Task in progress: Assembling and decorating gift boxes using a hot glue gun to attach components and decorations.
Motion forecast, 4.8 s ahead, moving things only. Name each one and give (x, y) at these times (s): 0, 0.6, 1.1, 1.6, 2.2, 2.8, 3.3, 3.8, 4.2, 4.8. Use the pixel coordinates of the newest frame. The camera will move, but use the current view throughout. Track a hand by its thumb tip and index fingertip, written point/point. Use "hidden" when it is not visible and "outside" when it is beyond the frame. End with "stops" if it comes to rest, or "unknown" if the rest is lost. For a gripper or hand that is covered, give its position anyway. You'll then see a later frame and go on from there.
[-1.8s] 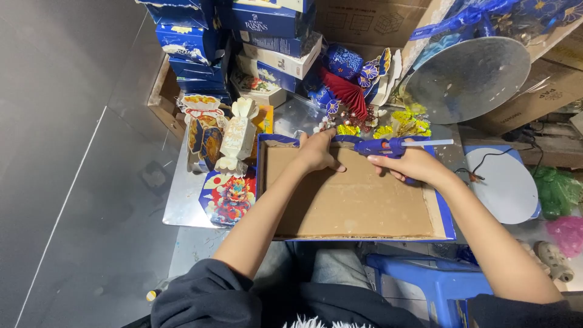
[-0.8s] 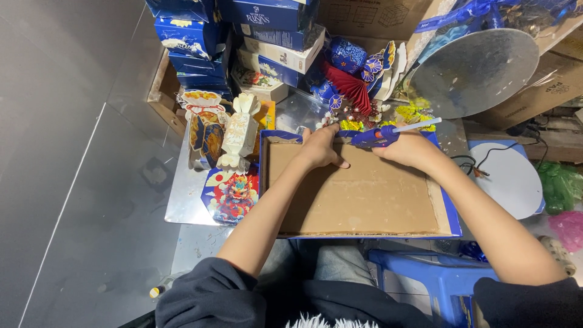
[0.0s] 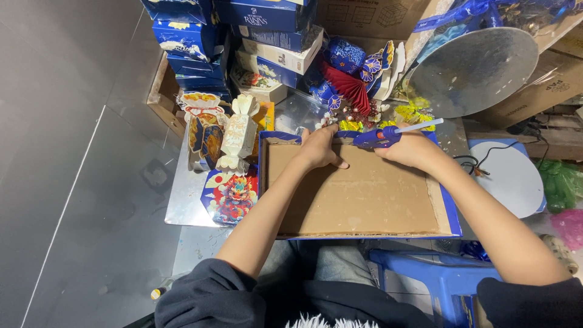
blue hot glue gun: (381, 138) (384, 139) (387, 139) (399, 139) (408, 140) (388, 138) (395, 138) (390, 137) (382, 137) (400, 137)
right hand: (367, 153)/(382, 145) (368, 154)/(386, 142) (374, 155)/(389, 144) (387, 155)/(400, 147) (396, 157)/(404, 166) (383, 153)/(393, 156) (391, 151)/(399, 150) (389, 151)/(398, 153) (372, 153)/(384, 147) (389, 156)/(400, 147)

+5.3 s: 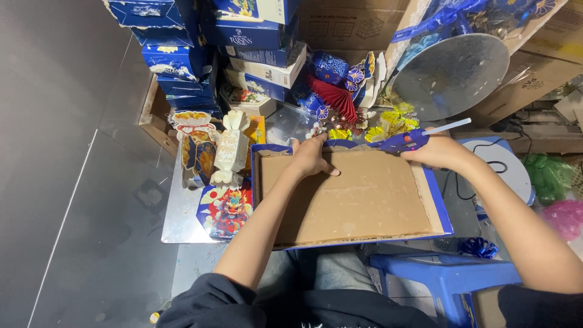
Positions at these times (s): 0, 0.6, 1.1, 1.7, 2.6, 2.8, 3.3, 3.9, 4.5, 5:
blue hot glue gun: (407, 141) (389, 142) (392, 143) (409, 141) (394, 141) (395, 141) (394, 140) (388, 137) (404, 138) (400, 141)
right hand: (404, 155)/(416, 161) (383, 157)/(391, 156) (386, 161)/(396, 155) (404, 156)/(415, 154) (396, 160)/(407, 161) (396, 158)/(407, 160) (393, 157)/(404, 160) (385, 152)/(403, 158) (405, 154)/(417, 157) (394, 156)/(407, 150)

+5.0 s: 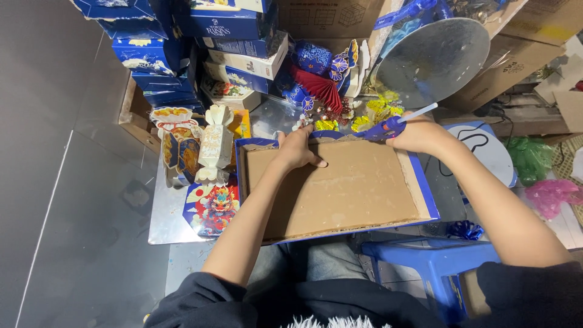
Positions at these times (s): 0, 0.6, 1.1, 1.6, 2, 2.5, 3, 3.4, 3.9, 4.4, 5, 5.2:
blue hot glue gun: (386, 129) (428, 145) (422, 151) (394, 132) (390, 134) (402, 132) (402, 131) (409, 129) (384, 134) (402, 131) (408, 129) (410, 128)
left hand: (322, 167)/(314, 138) (326, 167)/(327, 110) (360, 169)/(356, 135) stops
right hand: (381, 145)/(393, 138) (415, 151)/(423, 162) (409, 158)/(416, 162) (385, 147)/(396, 155) (379, 146)/(391, 144) (401, 146)/(411, 146) (395, 144)/(409, 139) (405, 143)/(414, 138) (374, 147)/(382, 141) (401, 148)/(409, 143) (404, 144)/(413, 139) (409, 143)/(418, 136)

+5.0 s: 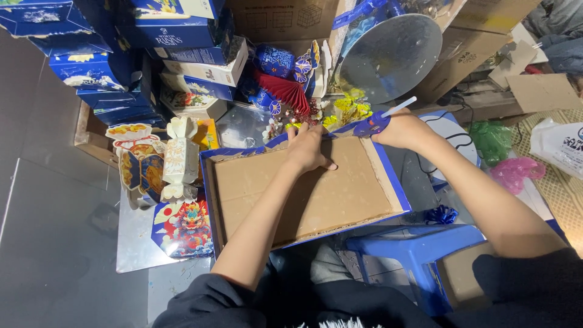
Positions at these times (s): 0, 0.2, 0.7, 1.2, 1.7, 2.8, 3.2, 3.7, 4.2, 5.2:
blue hot glue gun: (373, 125) (375, 124) (363, 125) (360, 125) (364, 124) (359, 125) (363, 122) (366, 123) (373, 123) (370, 129)

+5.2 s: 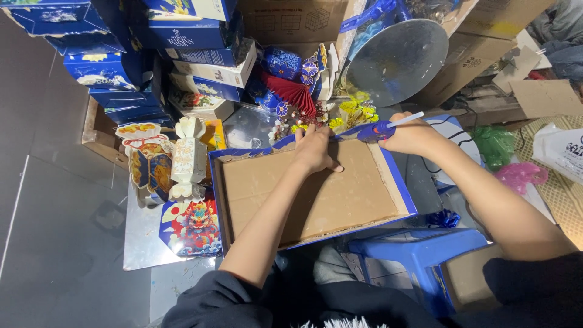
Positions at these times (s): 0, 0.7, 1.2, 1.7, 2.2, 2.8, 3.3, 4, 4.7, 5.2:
blue hot glue gun: (377, 131) (377, 131) (368, 132) (375, 130) (375, 131) (377, 130) (379, 131) (382, 132) (376, 142) (384, 141)
left hand: (337, 172)/(331, 138) (338, 171)/(332, 137) (337, 169)/(331, 137) (337, 170)/(331, 137) (337, 170)/(331, 138) (335, 170)/(330, 138) (336, 170)/(331, 137) (336, 170)/(331, 137) (336, 170)/(331, 137) (311, 168)/(298, 131)
right hand: (379, 147)/(387, 143) (380, 143)/(388, 144) (370, 144)/(377, 147) (380, 140)/(385, 143) (384, 143)/(386, 141) (380, 142)/(386, 141) (385, 145)/(390, 143) (387, 144)/(390, 143) (371, 148)/(375, 152) (372, 147)/(378, 147)

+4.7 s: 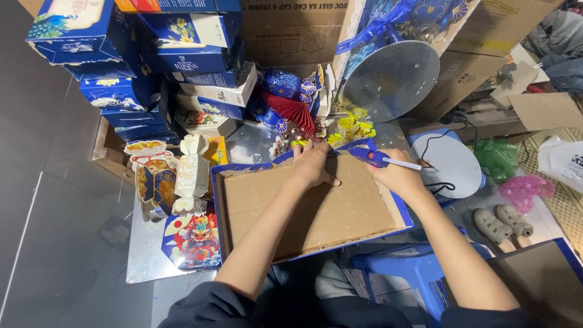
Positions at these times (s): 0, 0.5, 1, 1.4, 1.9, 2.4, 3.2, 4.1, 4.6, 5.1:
blue hot glue gun: (372, 158) (379, 157) (348, 157) (334, 157) (334, 165) (333, 168) (285, 166) (320, 155) (308, 157) (309, 155)
left hand: (334, 185)/(329, 153) (310, 183)/(297, 148) (308, 180)/(299, 155) (308, 181)/(299, 156) (307, 178)/(299, 155) (270, 175)/(264, 165) (268, 188)/(261, 165) stops
right hand: (367, 163)/(371, 167) (367, 162)/(374, 162) (338, 173)/(347, 177) (328, 167)/(337, 172) (321, 171)/(325, 170) (326, 178)/(326, 171) (283, 179)/(292, 180) (311, 172)/(325, 162) (303, 172)/(314, 165) (308, 169)/(317, 167)

